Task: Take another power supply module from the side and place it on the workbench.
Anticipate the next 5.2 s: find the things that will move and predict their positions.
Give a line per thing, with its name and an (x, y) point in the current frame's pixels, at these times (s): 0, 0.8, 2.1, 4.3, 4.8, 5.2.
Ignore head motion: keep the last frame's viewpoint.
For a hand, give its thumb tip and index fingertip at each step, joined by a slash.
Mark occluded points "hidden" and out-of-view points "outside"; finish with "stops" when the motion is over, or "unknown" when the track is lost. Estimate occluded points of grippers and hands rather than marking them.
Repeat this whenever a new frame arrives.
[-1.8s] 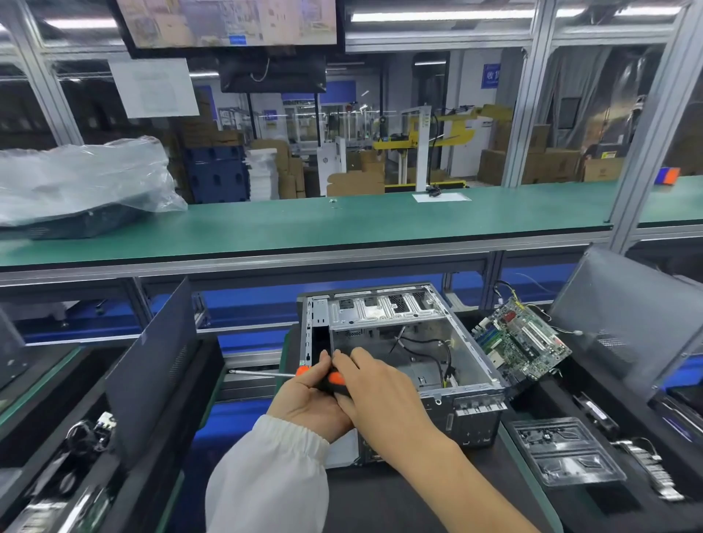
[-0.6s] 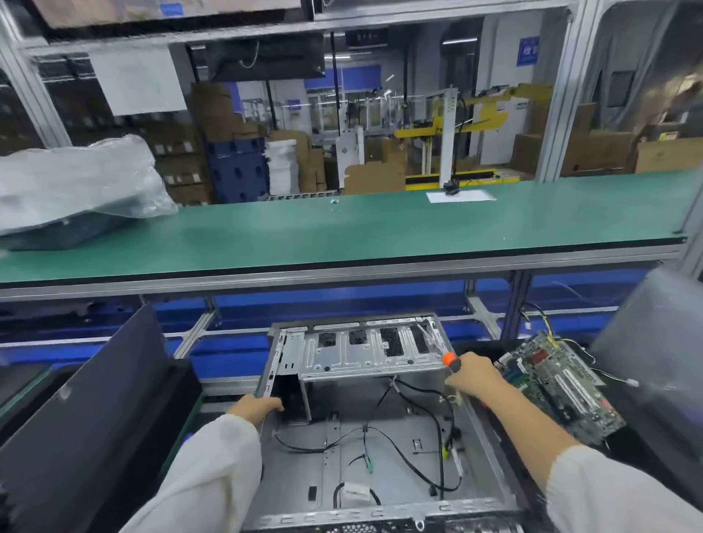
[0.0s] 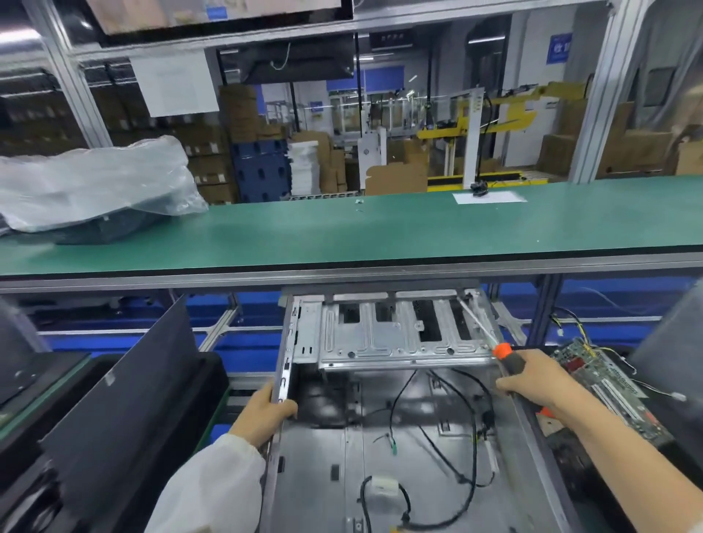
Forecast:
orange and black screwdriver: (502, 351) (501, 328) (480, 343) outside (212, 443) (362, 395)
open computer case: (401, 412) (382, 339) (378, 324) stops
left hand: (292, 413)/(297, 401) (298, 357)/(276, 312) (299, 379)/(296, 366) unknown
right hand: (498, 386)/(508, 383) (481, 348)/(493, 312) (471, 358)/(497, 323) outside (183, 518)/(205, 519) (371, 441)/(363, 435)

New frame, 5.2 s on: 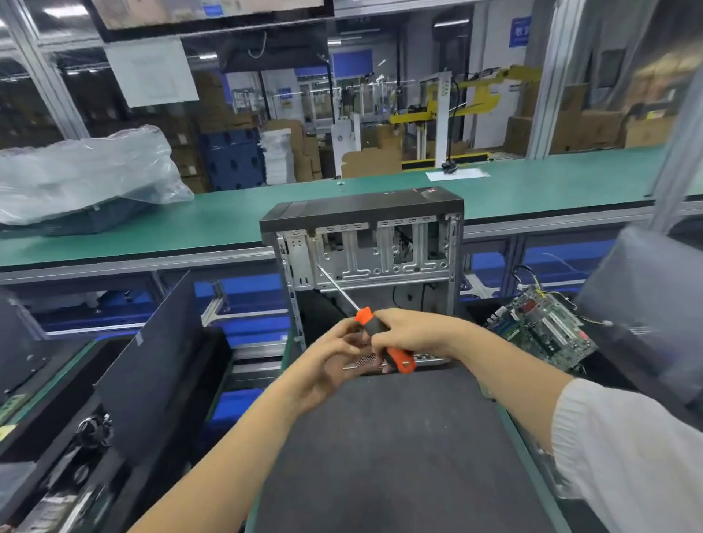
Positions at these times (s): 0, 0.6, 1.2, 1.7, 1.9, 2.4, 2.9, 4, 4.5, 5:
orange and black screwdriver: (365, 316) (441, 347) (556, 355) (602, 331) (605, 318) (591, 292) (563, 291) (596, 264) (678, 175) (541, 258)
green motherboard: (544, 330) (544, 330) (544, 330) (534, 327) (526, 324) (523, 314) (524, 326) (517, 325) (540, 327) (545, 338)
grey power supply module with cables: hidden (564, 309) (564, 309) (564, 309) (564, 309) (559, 309) (547, 309) (577, 305) (645, 246) (520, 337)
left hand: (362, 354)/(375, 326) (451, 350)/(452, 344) (564, 368)/(557, 356) (595, 344)/(589, 325) (595, 340)/(586, 327) (571, 321)/(560, 321) (561, 317)/(553, 314) (557, 318)/(545, 313) (577, 332)/(559, 323) (447, 322)/(464, 350)
right hand: (374, 348)/(367, 347) (487, 365)/(490, 369) (575, 371)/(587, 367) (604, 344)/(624, 353) (611, 329)/(621, 332) (581, 302)/(578, 305) (529, 312)/(565, 305) (558, 294)/(585, 281) (620, 236)/(668, 218) (496, 325)/(540, 297)

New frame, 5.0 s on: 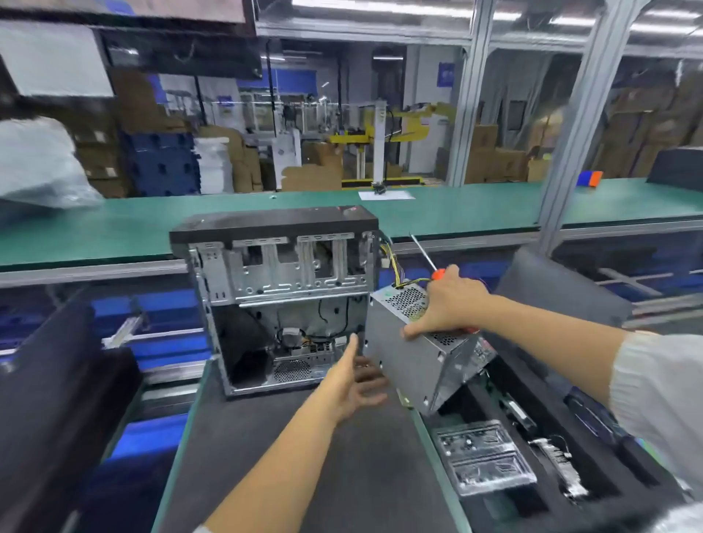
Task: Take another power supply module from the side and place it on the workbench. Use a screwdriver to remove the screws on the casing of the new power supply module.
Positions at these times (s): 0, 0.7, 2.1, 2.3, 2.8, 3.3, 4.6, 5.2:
orange and black screwdriver: (437, 274) (378, 385) (353, 371) (347, 377) (325, 365) (316, 340) (274, 346) (264, 348)
grey power supply module with cables: (420, 346) (355, 453) (311, 441) stops
left hand: (360, 335)/(376, 361) (361, 475)/(331, 404) (266, 423)/(301, 397) (274, 410)/(301, 399) (261, 396)/(278, 386) (295, 412)/(303, 408) (266, 409)/(276, 393) (268, 409)/(277, 398)
right hand: (399, 336)/(438, 309) (322, 422)/(367, 408) (336, 417)/(348, 402) (338, 421)/(347, 406) (336, 379)/(322, 364) (313, 341)/(319, 337) (265, 324)/(278, 314) (248, 330)/(264, 316)

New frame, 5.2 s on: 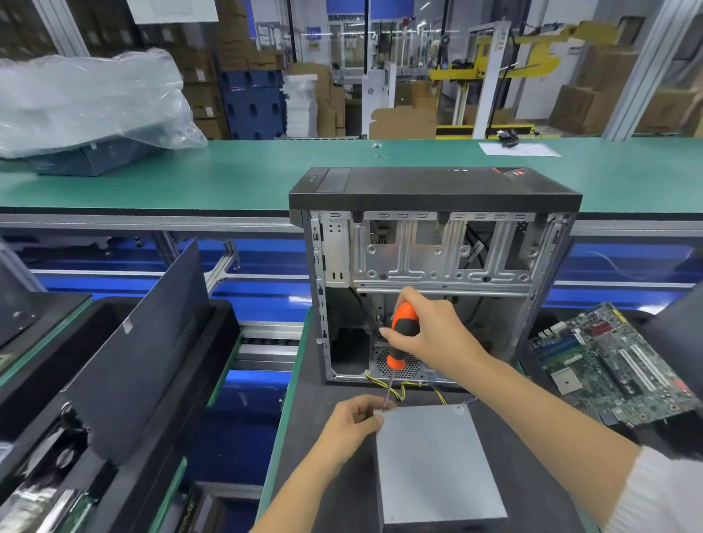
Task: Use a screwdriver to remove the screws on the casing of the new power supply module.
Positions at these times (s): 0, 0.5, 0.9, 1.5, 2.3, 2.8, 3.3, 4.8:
orange and black screwdriver: (395, 359) (394, 366) (390, 363) (384, 370) (391, 364) (395, 366) stops
left hand: (382, 418)/(393, 407) (387, 413)/(394, 409) (390, 389)/(401, 389) (390, 389)/(402, 394) (387, 381)/(403, 385) (389, 385)/(403, 388) (391, 387)/(403, 388) (388, 384)/(401, 399)
right hand: (376, 331)/(396, 315) (368, 315)/(417, 323) (372, 334)/(396, 322) (352, 330)/(402, 328) (399, 333)/(385, 330) (376, 330)/(393, 320) (366, 330)/(418, 328) (369, 350)/(407, 326)

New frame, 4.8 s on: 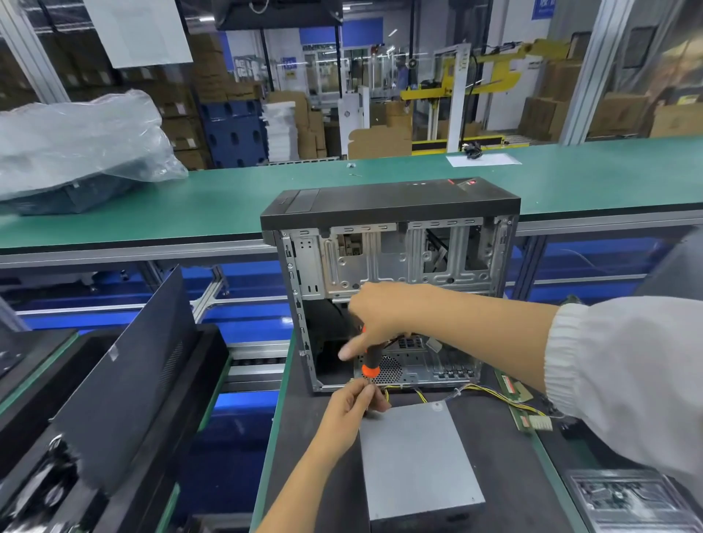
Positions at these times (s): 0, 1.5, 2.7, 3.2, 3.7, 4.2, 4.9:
orange and black screwdriver: (371, 368) (368, 372) (372, 371) (367, 365) (367, 367) (384, 352) (454, 355)
left hand: (368, 388)/(381, 401) (368, 388)/(377, 397) (372, 391)/(381, 402) (364, 419)/(364, 409) (368, 412)/(369, 411) (362, 390)/(360, 392) (400, 385)/(417, 391)
right hand: (342, 353)/(376, 329) (338, 342)/(387, 338) (345, 346)/(380, 331) (373, 343)/(356, 341) (372, 345)/(354, 338) (385, 336)/(385, 315) (445, 324)/(466, 325)

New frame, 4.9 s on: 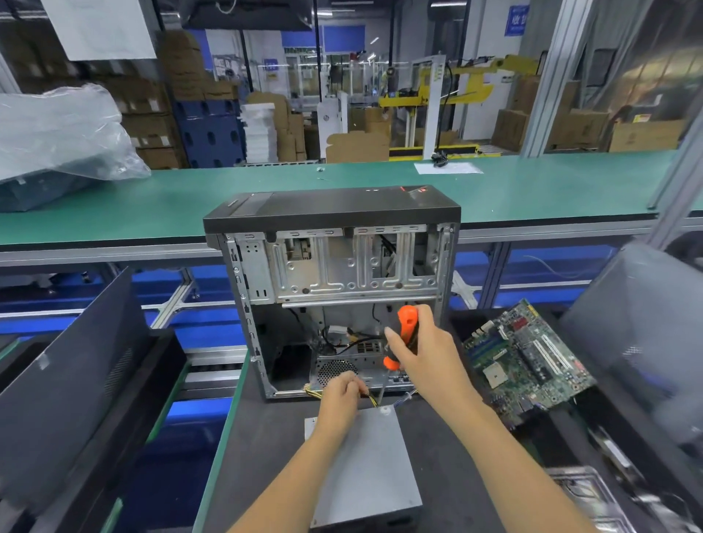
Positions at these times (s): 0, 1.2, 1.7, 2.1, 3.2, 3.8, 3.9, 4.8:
left hand: (350, 390)/(365, 396) (394, 403)/(389, 401) (390, 399)/(383, 403) (391, 397)/(383, 407) (391, 398)/(387, 407) stops
right hand: (385, 329)/(406, 330) (392, 342)/(419, 338) (363, 329)/(393, 318) (391, 346)/(377, 332) (382, 372)/(382, 333) (387, 360)/(374, 338) (357, 356)/(393, 331) (390, 354)/(376, 337)

